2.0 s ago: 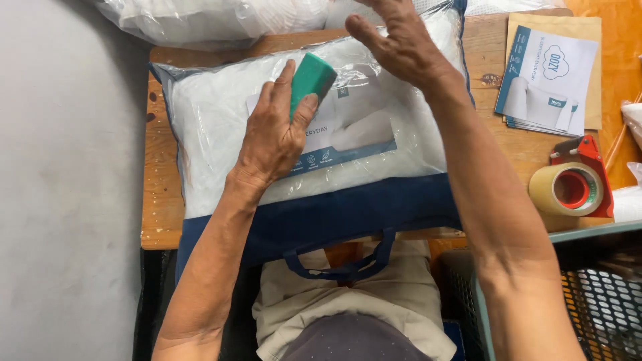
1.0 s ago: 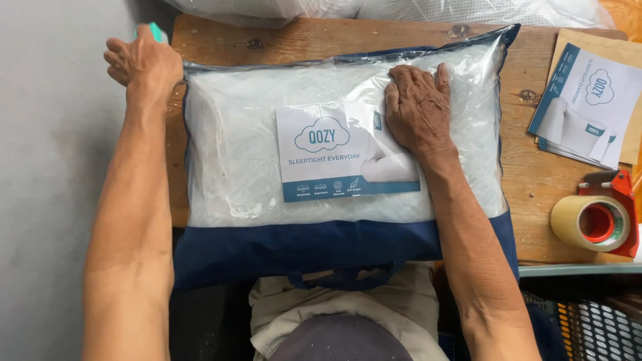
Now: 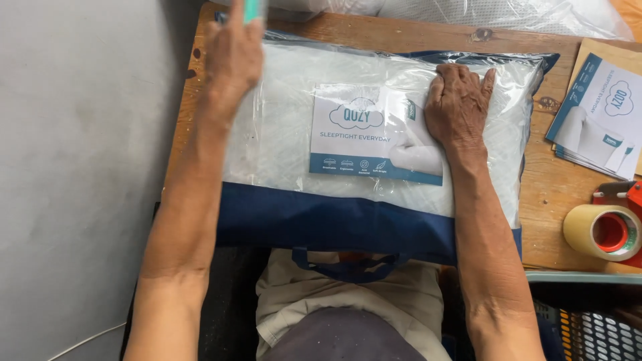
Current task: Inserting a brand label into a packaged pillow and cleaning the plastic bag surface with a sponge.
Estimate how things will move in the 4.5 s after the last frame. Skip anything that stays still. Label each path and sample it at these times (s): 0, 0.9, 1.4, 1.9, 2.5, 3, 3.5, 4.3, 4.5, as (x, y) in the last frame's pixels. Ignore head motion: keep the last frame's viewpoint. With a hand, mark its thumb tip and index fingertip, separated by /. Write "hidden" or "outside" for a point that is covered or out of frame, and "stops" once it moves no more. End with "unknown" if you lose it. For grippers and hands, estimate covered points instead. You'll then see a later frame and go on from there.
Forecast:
green sponge: (251, 10) (221, 21) (217, 10) (349, 67) (295, 45) (265, 83) (291, 79) (197, 120) (331, 130)
left hand: (251, 19)/outside (226, 40)/(209, 4) (217, 14)/(210, 1) (353, 103)/(351, 46) (306, 69)/(275, 23) (281, 101)/(255, 61) (303, 105)/(274, 64) (214, 133)/(189, 114) (348, 159)/(320, 116)

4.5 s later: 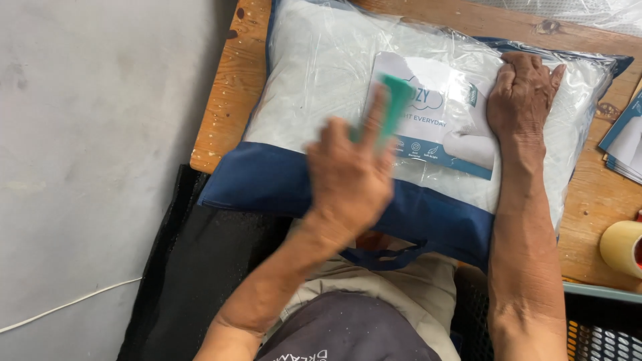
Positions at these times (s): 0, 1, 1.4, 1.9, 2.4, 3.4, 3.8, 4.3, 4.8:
pillow in blue and clear plastic bag: (409, 130) (410, 127) (408, 122) (413, 122) (412, 123) (409, 121) (411, 115) (420, 116) (420, 119)
green sponge: (387, 108) (280, 105) (396, 164) (241, 132) (450, 213) (395, 213) (292, 166) (263, 140) (235, 115)
left hand: (397, 142)/(381, 91) (298, 132)/(262, 93) (402, 193)/(391, 155) (243, 141)/(232, 127) (439, 225)/(453, 209) (400, 231)/(373, 207) (302, 182)/(269, 161) (275, 156)/(239, 136) (240, 132)/(213, 103)
right hand: (512, 69)/(498, 59) (515, 67)/(501, 57) (516, 67)/(504, 59) (515, 67)/(504, 58) (519, 67)/(506, 59) (521, 66)/(508, 60) (523, 65)/(511, 59) (529, 69)/(518, 61) (532, 73)/(522, 60)

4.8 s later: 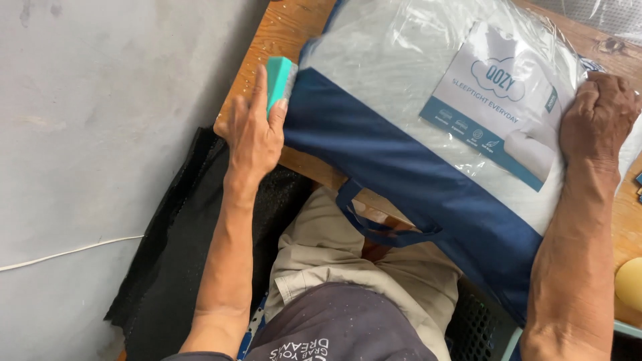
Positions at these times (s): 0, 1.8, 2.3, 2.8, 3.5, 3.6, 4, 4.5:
pillow in blue and clear plastic bag: (461, 120) (447, 122) (452, 118) (453, 121) (456, 134) (471, 141) stops
green sponge: (280, 84) outside outside outside (235, 196) (222, 181) (428, 179) (496, 126)
left hand: (281, 102)/(259, 66) outside outside outside (235, 200)/(230, 188) (222, 194)/(210, 179) (424, 204)/(409, 184) (457, 135)/(459, 60)
right hand: (595, 91)/(586, 76) (577, 93)/(572, 79) (581, 91)/(572, 76) (581, 90)/(571, 77) (596, 82)/(582, 70) (621, 72)/(619, 54) (436, 224)/(458, 131) (519, 118)/(520, 91)

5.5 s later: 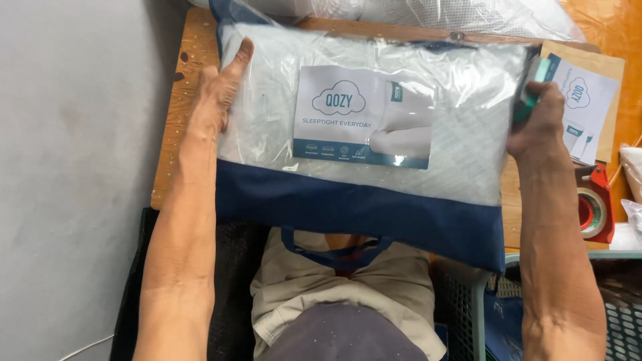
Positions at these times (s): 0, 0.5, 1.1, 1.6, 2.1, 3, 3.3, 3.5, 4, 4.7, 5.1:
pillow in blue and clear plastic bag: (363, 140) (388, 71) (372, 126) (368, 124) (366, 123) (368, 125) stops
green sponge: (535, 88) (641, 80) (557, 221) (376, 74) (517, 111) (543, 91) (357, 112) (473, 110) (562, 126) (505, 148) (555, 153)
left hand: (246, 38)/(223, 66) (203, 100)/(193, 58) (229, 190)/(158, 173) (348, 96)/(343, 57) (349, 105)/(342, 69) (347, 105)/(343, 70) (340, 106)/(337, 70) (346, 104)/(341, 71) (346, 104)/(341, 69) (352, 103)/(346, 71) (352, 101)/(346, 70)
right hand: (533, 82)/(527, 82) (623, 125)/(604, 122) (512, 227)/(583, 218) (363, 106)/(367, 62) (520, 120)/(529, 99) (494, 120)/(538, 79) (354, 139)/(348, 97) (454, 136)/(469, 92) (526, 145)/(582, 116) (499, 162)/(521, 134) (536, 158)/(572, 142)

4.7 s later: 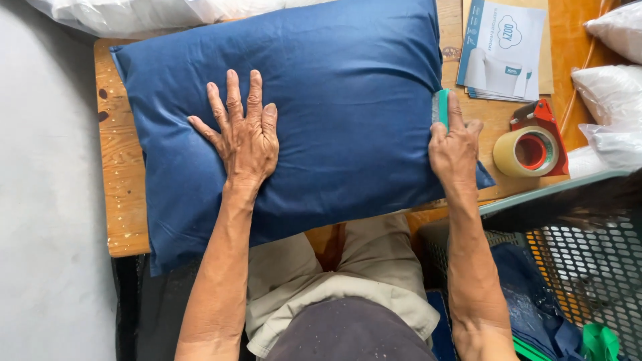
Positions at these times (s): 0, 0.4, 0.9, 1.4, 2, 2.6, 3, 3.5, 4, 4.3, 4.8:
green sponge: (440, 110) (480, 105) (343, 131) (448, 123) (490, 122) (439, 141) (492, 157) (341, 166) (490, 160) (486, 148) (413, 166)
right hand: (438, 125)/(451, 93) (463, 115)/(492, 90) (349, 159)/(331, 128) (446, 137)/(459, 108) (471, 136)/(516, 109) (417, 159)/(441, 127) (461, 168)/(515, 145) (347, 180)/(332, 162) (472, 169)/(514, 142) (455, 165)/(508, 137) (400, 178)/(431, 165)

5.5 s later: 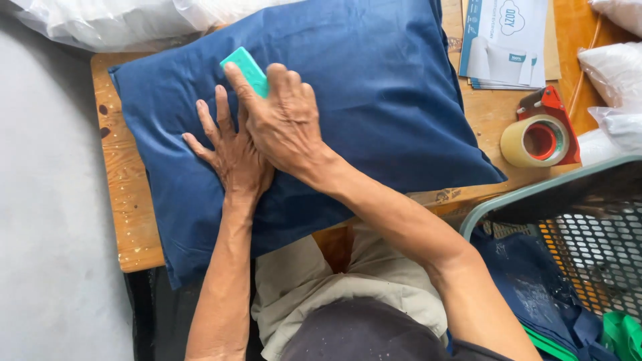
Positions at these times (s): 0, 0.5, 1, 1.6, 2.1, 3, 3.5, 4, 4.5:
pillow in blue and clear plastic bag: (299, 125) (289, 125) (295, 125) (290, 125) (288, 132) (286, 137) (289, 129) (289, 136) (300, 130)
green sponge: (247, 73) (426, 44) outside outside (427, 33) outside outside outside (447, 29)
left hand: (270, 123)/(241, 90) (271, 118)/(246, 86) (306, 73)/(227, 28) (319, 93)/(237, 57) (318, 99)/(238, 59) (319, 108)/(239, 65) (322, 111)/(238, 67) (320, 114)/(239, 70) (320, 108)/(243, 68)
right hand: (258, 99)/(237, 68) (427, 53)/(433, 21) outside (384, 12)/outside (428, 46)/(436, 28) (388, 1)/outside outside outside (436, 34)/(440, 5)

